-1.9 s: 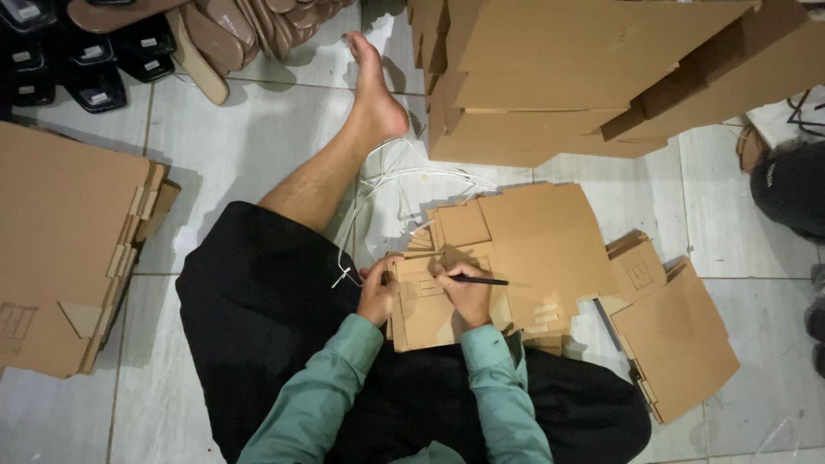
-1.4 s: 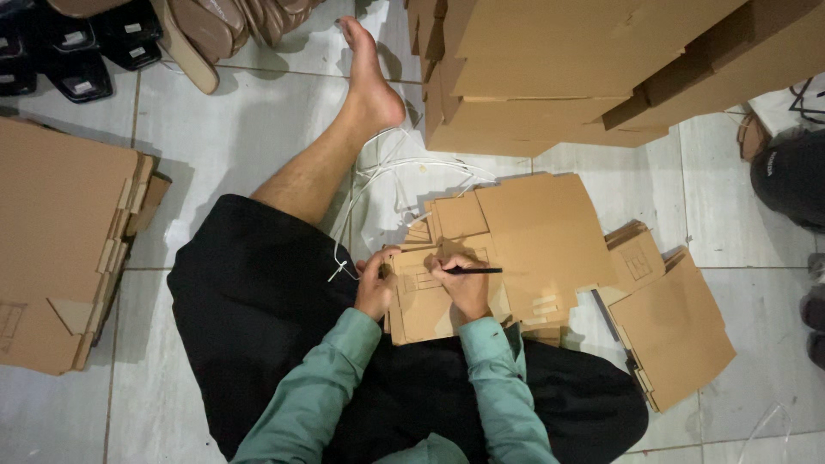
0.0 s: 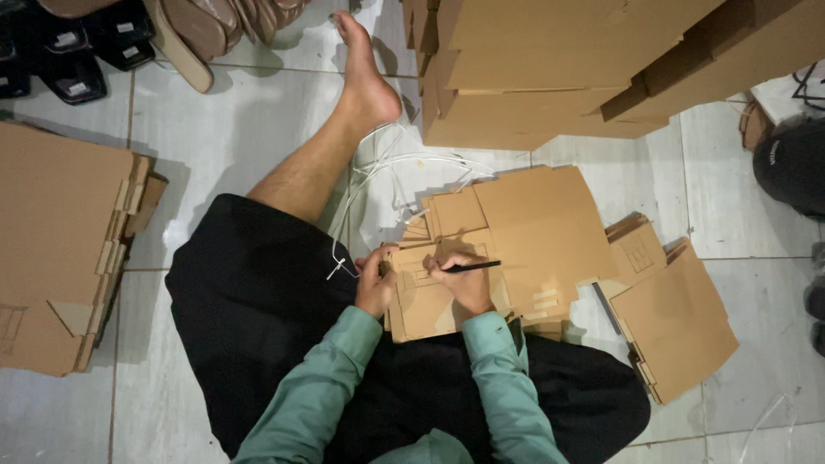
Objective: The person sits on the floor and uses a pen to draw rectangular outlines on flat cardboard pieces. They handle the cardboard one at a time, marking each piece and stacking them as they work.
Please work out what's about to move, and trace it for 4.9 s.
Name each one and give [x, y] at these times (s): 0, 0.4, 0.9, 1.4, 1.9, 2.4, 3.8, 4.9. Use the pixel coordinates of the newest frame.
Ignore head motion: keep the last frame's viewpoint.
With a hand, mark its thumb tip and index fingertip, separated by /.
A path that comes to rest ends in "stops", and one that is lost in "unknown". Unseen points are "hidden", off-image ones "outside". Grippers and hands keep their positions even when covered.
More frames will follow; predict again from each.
black pen: [472, 266] [471, 265] [492, 265] [466, 274] stops
flat cardboard box blank: [504, 251] [503, 251] [504, 251] [567, 230] stops
left hand: [393, 272]/[394, 251] [392, 273]/[394, 251] [392, 278]/[395, 250] [415, 289]/[394, 253] [396, 266]/[382, 254] stops
right hand: [431, 261]/[445, 271] [429, 267]/[444, 273] [450, 252]/[458, 265] [427, 266]/[439, 277] [419, 264]/[434, 275] [419, 263]/[432, 271] [416, 271]/[429, 277] [422, 270]/[438, 276]

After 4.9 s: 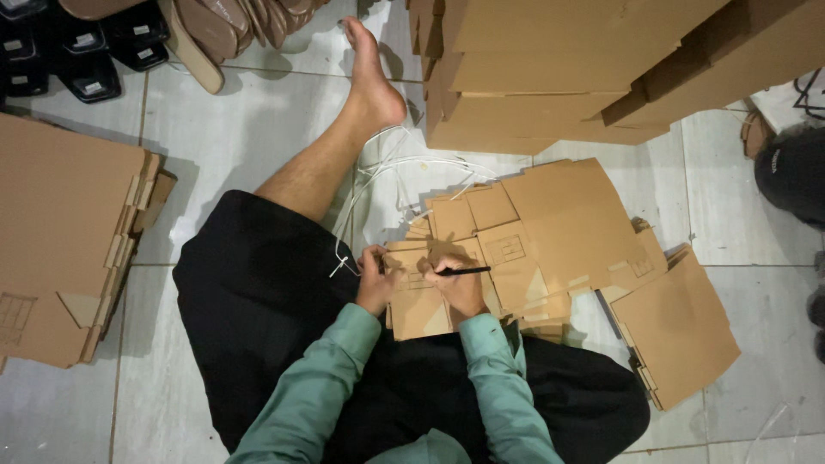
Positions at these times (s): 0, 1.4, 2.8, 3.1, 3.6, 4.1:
flat cardboard box blank: [494, 278] [532, 305] stops
left hand: [401, 270]/[383, 250] [434, 293]/[400, 257] [414, 288]/[389, 256] stops

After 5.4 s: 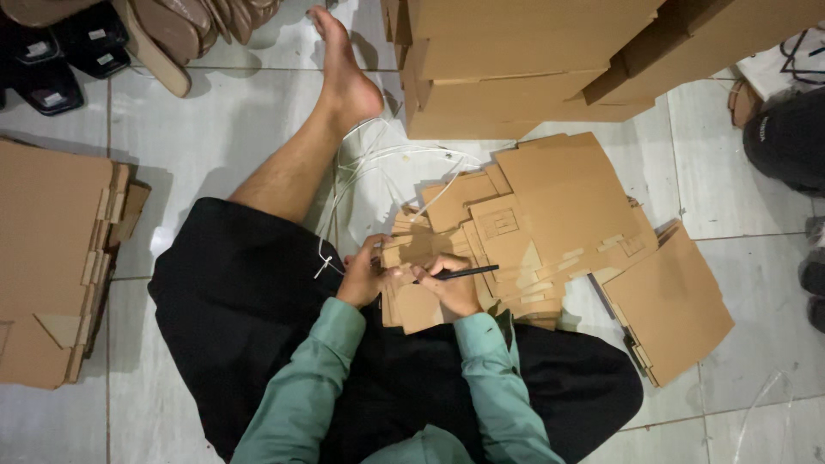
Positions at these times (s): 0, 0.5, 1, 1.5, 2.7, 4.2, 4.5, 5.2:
black pen: [462, 272] [516, 269] [451, 262] [452, 261] [455, 261] [452, 259] [561, 260] [560, 269]
flat cardboard box blank: [557, 202] [557, 202] [557, 202] [557, 202] [557, 202] [557, 202] [557, 202] [562, 219]
flat cardboard box blank: hidden [411, 299] [415, 299] [416, 300] [417, 300] [415, 299] [456, 283] [485, 279]
left hand: [402, 272]/[392, 240] [418, 270]/[386, 244] [409, 280]/[391, 240] [408, 280]/[392, 240] [407, 282]/[391, 238] [408, 278]/[392, 239] [399, 282]/[392, 256] [359, 2]/[442, 8]
right hand: [416, 270]/[433, 279] [478, 243]/[485, 261] [413, 251]/[424, 260] [415, 252]/[428, 260] [414, 255]/[429, 266] [413, 258]/[428, 265] [538, 221]/[532, 233] [574, 275]/[582, 263]

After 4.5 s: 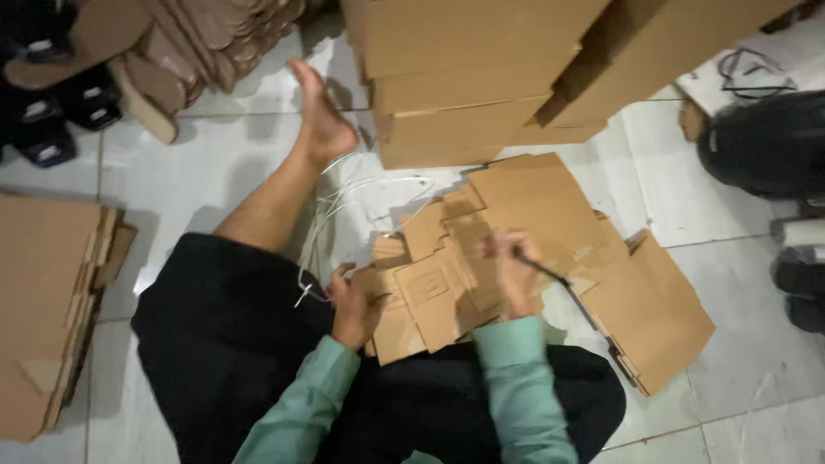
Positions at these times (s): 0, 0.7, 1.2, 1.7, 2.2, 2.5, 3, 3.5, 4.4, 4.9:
black pen: [535, 264] [540, 276] [566, 264] [568, 322] [573, 322] [576, 321] [556, 286] [553, 282] [545, 284] [522, 270]
flat cardboard box blank: [528, 222] [520, 224] [504, 225] [473, 290] [664, 294] [669, 304] stops
flat cardboard box blank: [438, 296] [467, 290] hidden hidden hidden hidden hidden hidden hidden hidden
flat cardboard box blank: hidden hidden hidden [488, 262] [454, 273] [488, 272] [495, 253] [491, 262] [477, 257] [442, 254]
left hand: [384, 301]/[375, 275] [323, 45]/[399, 46] [343, 33]/[418, 39] [341, 54]/[415, 52] [358, 226]/[349, 206] [419, 302]/[392, 265] [388, 272]/[389, 262] [398, 291]/[383, 269] [333, 133]/[365, 129] [343, 272]/[341, 254]
right hand: [510, 230]/[506, 241] [553, 280]/[560, 269] [555, 270]/[584, 243] [554, 316]/[566, 294] [756, 330]/[748, 332] [589, 327]/[589, 303] [534, 288]/[566, 265] [531, 285]/[547, 274] [531, 287]/[534, 285] [514, 265]/[523, 251]

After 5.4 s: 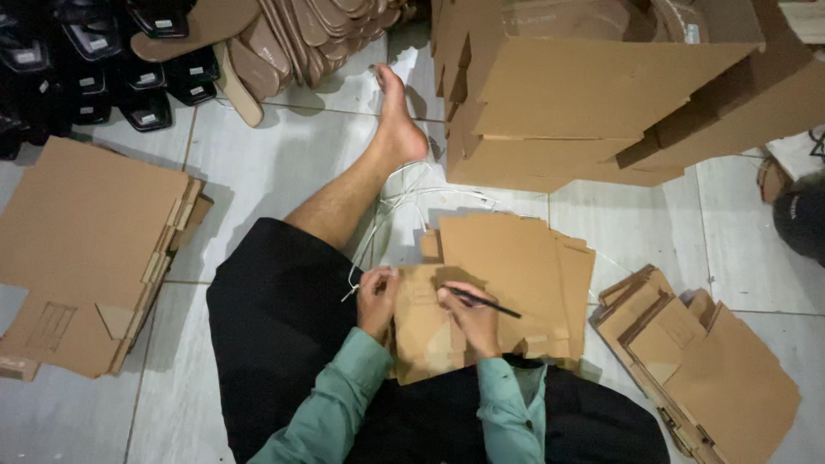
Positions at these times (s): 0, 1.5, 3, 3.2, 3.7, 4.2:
flat cardboard box blank: [487, 290] [505, 280] [498, 285] stops
left hand: [398, 272]/[397, 274] [440, 308]/[413, 270] [441, 304]/[408, 269] [442, 304]/[408, 269] [414, 276]/[410, 272] [412, 276]/[408, 270]

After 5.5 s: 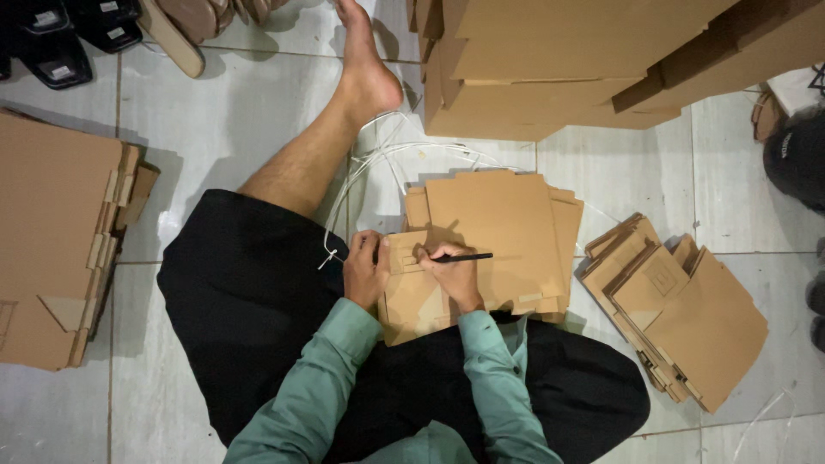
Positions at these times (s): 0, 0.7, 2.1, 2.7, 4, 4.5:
black pen: [460, 258] [491, 269] [455, 254] [451, 259] [453, 255] [461, 256]
flat cardboard box blank: [477, 249] [505, 236] [524, 236] stops
left hand: [385, 241]/[383, 239] [407, 263]/[383, 242] [383, 238]/[381, 234] [383, 237]/[381, 233] [382, 237]/[380, 231] [376, 248]/[384, 235]
right hand: [420, 251]/[432, 261] [450, 250]/[460, 265] [416, 244]/[427, 255] [411, 252]/[425, 263] [414, 252]/[428, 262] [424, 251]/[437, 259]

